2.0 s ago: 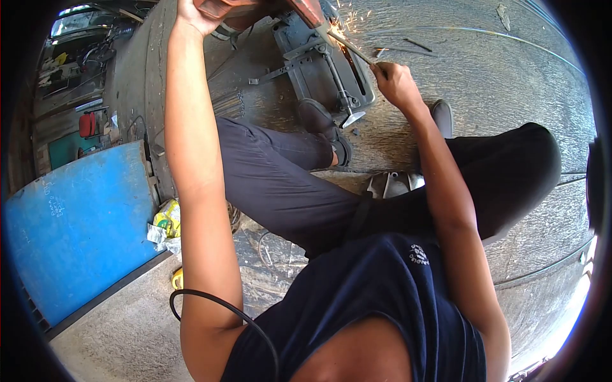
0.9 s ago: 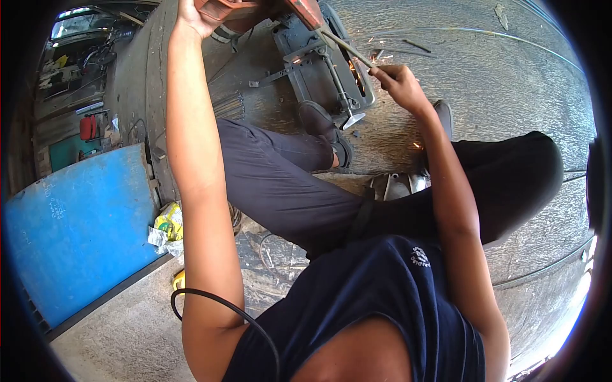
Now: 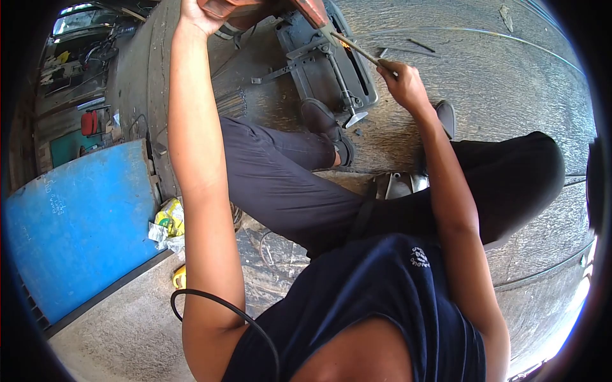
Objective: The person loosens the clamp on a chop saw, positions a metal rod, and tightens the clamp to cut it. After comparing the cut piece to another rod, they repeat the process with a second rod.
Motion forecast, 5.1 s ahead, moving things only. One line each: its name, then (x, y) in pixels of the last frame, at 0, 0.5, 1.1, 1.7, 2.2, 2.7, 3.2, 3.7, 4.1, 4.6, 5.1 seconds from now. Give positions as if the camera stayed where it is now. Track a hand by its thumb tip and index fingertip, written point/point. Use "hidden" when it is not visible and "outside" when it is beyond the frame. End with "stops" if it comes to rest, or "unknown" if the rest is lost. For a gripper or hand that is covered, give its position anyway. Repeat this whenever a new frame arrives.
right hand: (380, 69)/(382, 64) (377, 71)/(380, 63) (380, 68)/(381, 63) (376, 65)/(377, 58) (377, 67)/(376, 66) (375, 65)/(376, 64) (381, 65)/(378, 61) (380, 63)/(375, 52) (382, 64)/(376, 53) (376, 66)/(375, 56) (376, 67)/(373, 59)

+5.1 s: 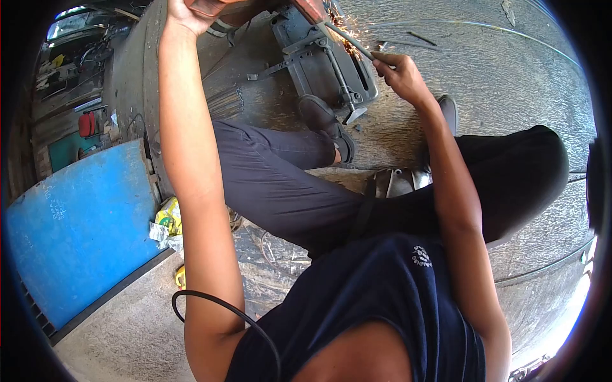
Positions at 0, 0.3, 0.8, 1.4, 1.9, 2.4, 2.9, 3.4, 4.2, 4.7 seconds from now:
right hand: (377, 62)/(374, 54) (379, 66)/(371, 63) (373, 67)/(367, 53) (377, 64)/(366, 56) (378, 66)/(368, 67) (376, 68)/(368, 61) (377, 64)/(370, 72) (377, 64)/(379, 60) (375, 65)/(369, 60) (377, 66)/(376, 77)

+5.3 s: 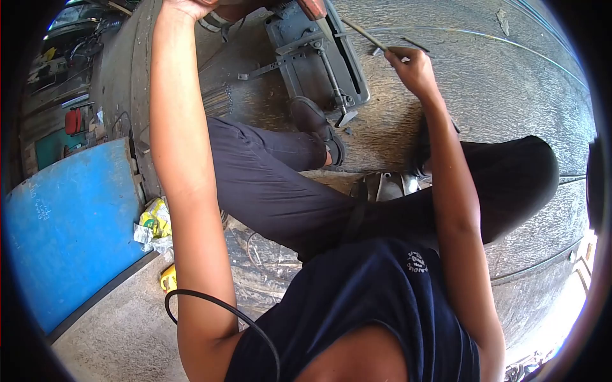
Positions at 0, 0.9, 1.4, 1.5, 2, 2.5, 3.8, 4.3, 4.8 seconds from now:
metal rod: (404, 65) (396, 68) (395, 70) (393, 71) (382, 75) (379, 76) (403, 18) (401, 15) (406, 16)
right hand: (386, 54)/(388, 51) (375, 56)/(374, 51) (374, 57)/(372, 50) (374, 57)/(370, 52) (367, 59)/(368, 58) (368, 58)/(363, 63) (372, 21)/(383, 23) (369, 16)/(380, 18) (374, 22)/(390, 24)

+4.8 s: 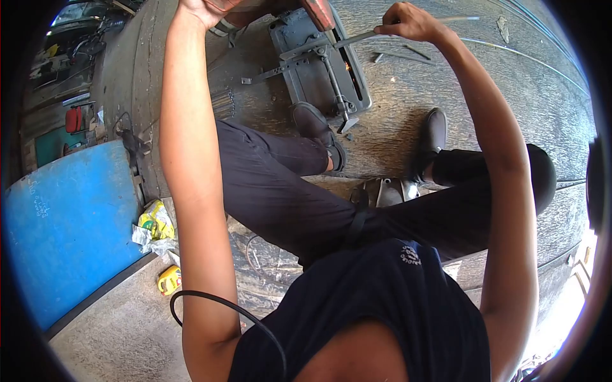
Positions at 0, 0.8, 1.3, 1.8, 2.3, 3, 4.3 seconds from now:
metal rod: (409, 25) (496, 42) (448, 20) (431, 61) (419, 46) (413, 62) (397, 79)
red and grey chop saw: (299, 42) (301, 33) (298, 29) (290, 32) (282, 32) (289, 29) (306, 46)
right hand: (378, 31)/(393, 32) (497, 42)/(497, 33) (445, 29)/(440, 33) (423, 54)/(421, 63) (417, 50)/(413, 50) (414, 49)/(406, 54) (379, 66)/(382, 72)

